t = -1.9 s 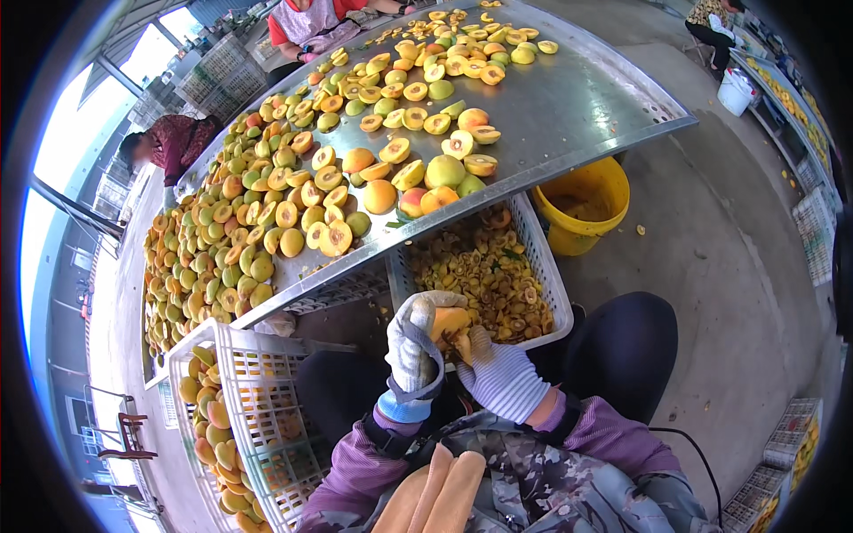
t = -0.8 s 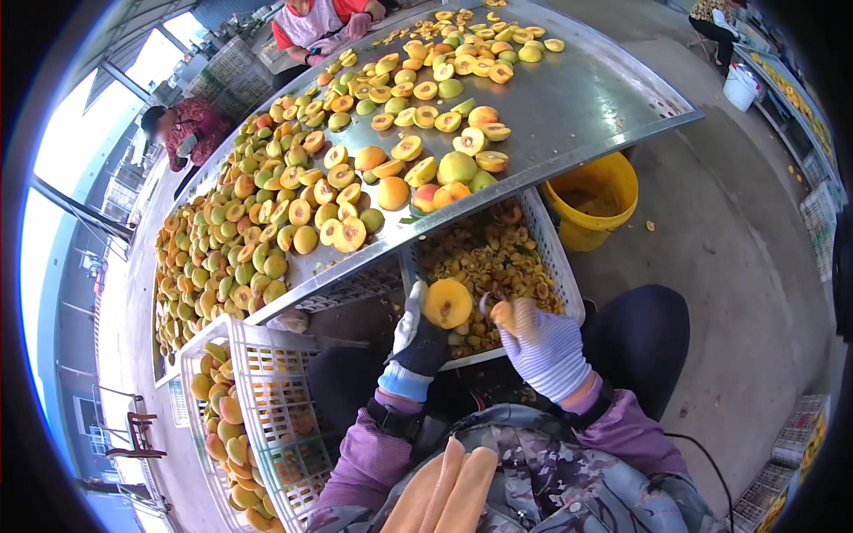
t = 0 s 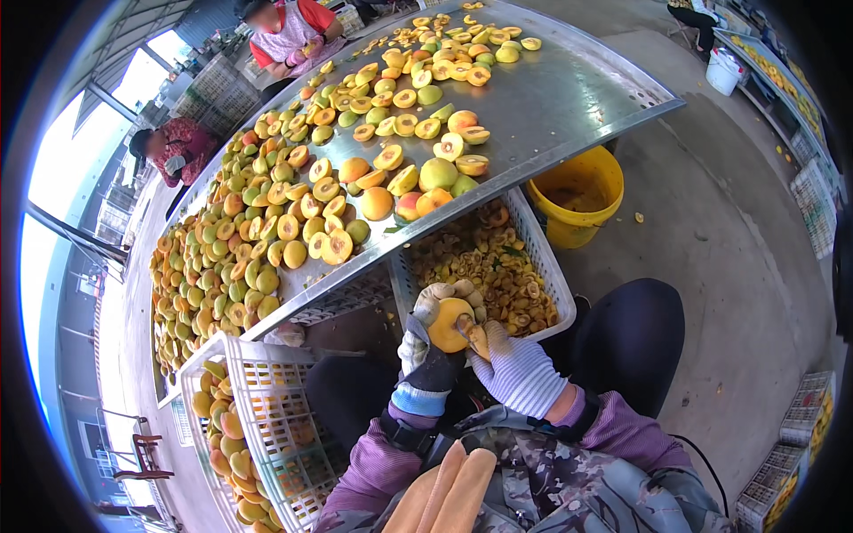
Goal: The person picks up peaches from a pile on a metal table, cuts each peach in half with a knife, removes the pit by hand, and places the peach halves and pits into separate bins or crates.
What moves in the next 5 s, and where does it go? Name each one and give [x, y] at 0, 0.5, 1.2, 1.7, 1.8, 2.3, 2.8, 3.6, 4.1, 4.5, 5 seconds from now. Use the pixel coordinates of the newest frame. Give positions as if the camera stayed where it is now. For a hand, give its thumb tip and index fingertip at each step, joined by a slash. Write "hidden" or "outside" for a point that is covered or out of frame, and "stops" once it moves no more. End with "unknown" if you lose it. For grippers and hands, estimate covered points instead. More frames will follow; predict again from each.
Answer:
wooden-handled pitting knife: [476, 337] [476, 335] [479, 359] [482, 366] [477, 365] [496, 336] [517, 327] [489, 325] [482, 332] [473, 346] [475, 359]
yellow peach half: [449, 324] [458, 321] [476, 329] [489, 334] [481, 329] [174, 451] hidden hidden hidden hidden hidden
yellow peach half: [337, 247] [337, 247] [337, 247] [337, 247] [337, 247] [337, 247] [337, 247] [380, 262] [465, 320] [464, 329] [468, 320]
left hand: [425, 303]/[445, 292] [430, 296]/[466, 294] [480, 324]/[488, 316] [484, 320]/[505, 328] [470, 312]/[493, 317] [172, 446]/[169, 446] [206, 346]/[204, 346] [342, 253]/[362, 241] [429, 303]/[469, 292] [424, 307]/[464, 299] [428, 293]/[470, 306]
right hand: [473, 354]/[490, 333] [475, 352]/[490, 334] [467, 375]/[471, 370] [468, 380]/[473, 388] [465, 385]/[473, 392] [487, 341]/[496, 354] [506, 336]/[511, 341] [481, 339]/[497, 322] [486, 349]/[499, 329] [475, 365]/[485, 338] [465, 382]/[475, 393]

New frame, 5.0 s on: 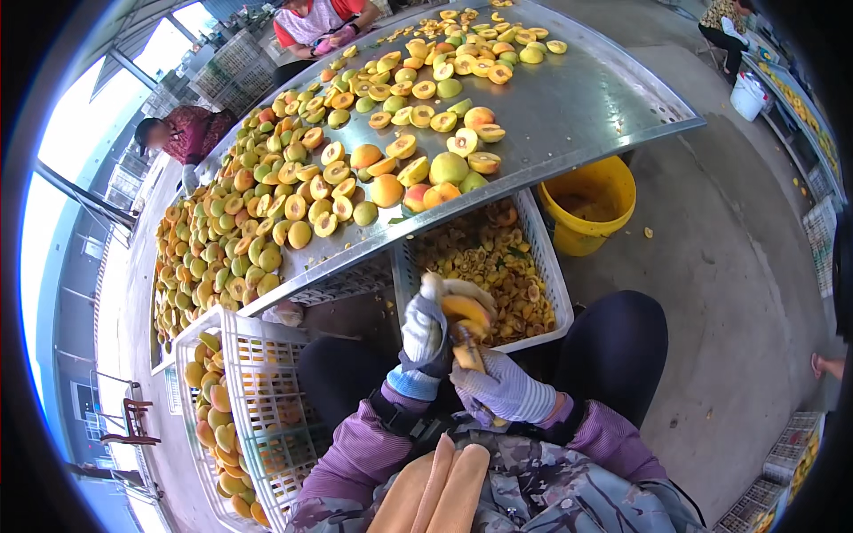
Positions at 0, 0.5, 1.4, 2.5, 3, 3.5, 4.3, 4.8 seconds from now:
wooden-handled pitting knife: [468, 356] [497, 336] [516, 327] [474, 356] [487, 345] [492, 336] [461, 331] [457, 348]
orange peach half: [386, 191] [386, 191] [376, 190] [466, 324] [312, 326] hidden hidden hidden
green-skinned peach half: [365, 213] [365, 213] [365, 213] [365, 213] [365, 213] [365, 213] [408, 280] [440, 332]
left hand: [428, 284]/[469, 302] [170, 419]/[162, 416] [367, 197]/[369, 179] [462, 308]/[477, 308] [286, 335]/[286, 306] [266, 292]/[262, 261] [379, 253]/[418, 256] [408, 298]/[457, 313]
right hand: [455, 377]/[464, 389] [483, 347]/[489, 360] [499, 342]/[510, 333] [458, 370]/[464, 359] [475, 344]/[475, 356] [481, 350]/[485, 360] [457, 346]/[475, 329] [454, 364]/[469, 342]

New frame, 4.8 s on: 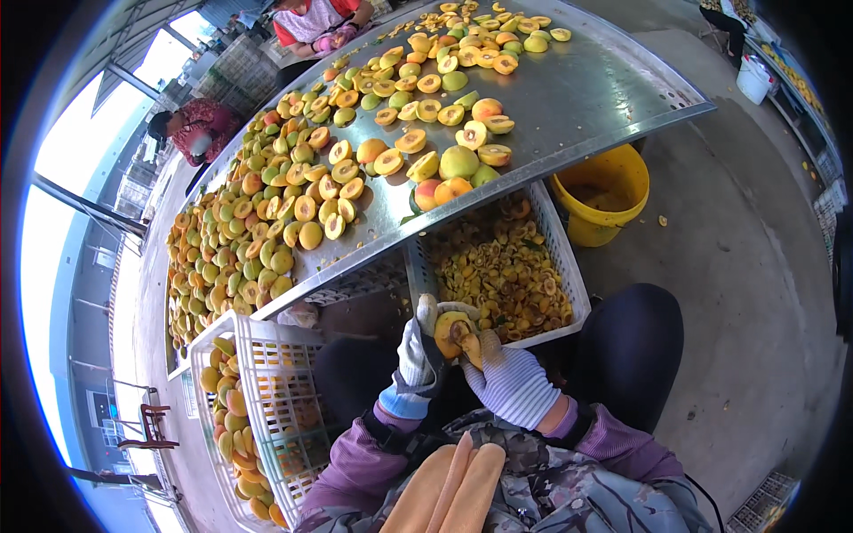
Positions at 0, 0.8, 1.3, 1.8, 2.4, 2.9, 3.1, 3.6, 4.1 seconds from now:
wooden-handled pitting knife: [471, 346] [473, 379] [496, 330] [522, 328] [470, 328] [479, 343] [475, 353] [487, 330] [515, 333]
yellow peach half: [335, 225] [335, 225] [335, 225] [340, 211] [441, 291] [469, 323] [468, 328] [305, 335] hidden
left hand: [420, 299]/[470, 312] [466, 320]/[476, 340] [198, 418]/[193, 417] [329, 239]/[331, 216] [404, 271]/[448, 269] [431, 303]/[481, 301] [430, 310]/[480, 315] [276, 352]/[307, 329] [285, 254]/[273, 238]
right hand: [468, 363]/[483, 340] [461, 399]/[467, 401] [483, 343]/[488, 357] [507, 338]/[512, 346] [468, 342]/[485, 326] [475, 364]/[490, 338] [468, 373]/[477, 351] [472, 341]/[475, 356] [499, 347]/[507, 343]

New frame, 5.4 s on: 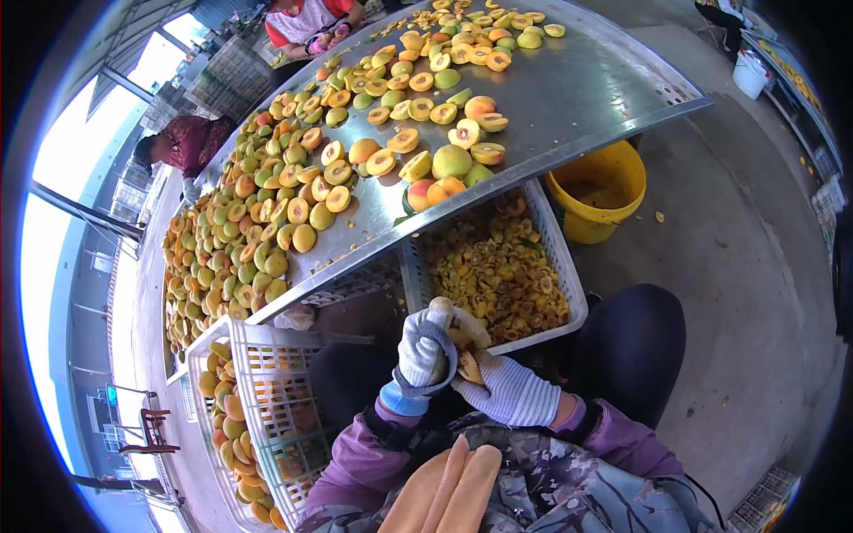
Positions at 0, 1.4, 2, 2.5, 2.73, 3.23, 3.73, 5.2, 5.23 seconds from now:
wooden-handled pitting knife: [468, 366] [530, 319] [487, 329] [468, 343] [468, 356] [478, 349] [477, 359] [510, 329] [512, 326]
red-blushed peach half: [420, 195] [424, 191] [410, 267] [452, 330] [454, 336] [468, 326] [471, 327] hidden hidden
orange peach half: [445, 191] [445, 191] [445, 191] [445, 191] [445, 191] [445, 191] [445, 191] [434, 183] [430, 181]
left hand: [432, 318]/[474, 333] [419, 208]/[430, 187] [368, 250]/[419, 247] [414, 294]/[460, 305] [447, 310]/[459, 306] [453, 300]/[471, 298] [445, 294]/[493, 316] [432, 192]/[422, 176] [427, 186]/[419, 177]
right hand: [455, 384]/[464, 365] [515, 329]/[517, 338] [480, 344]/[495, 322] [470, 361]/[483, 334] [466, 373]/[477, 351] [469, 368]/[469, 352] [471, 385]/[476, 389] [503, 345]/[520, 330] [503, 343]/[520, 328]

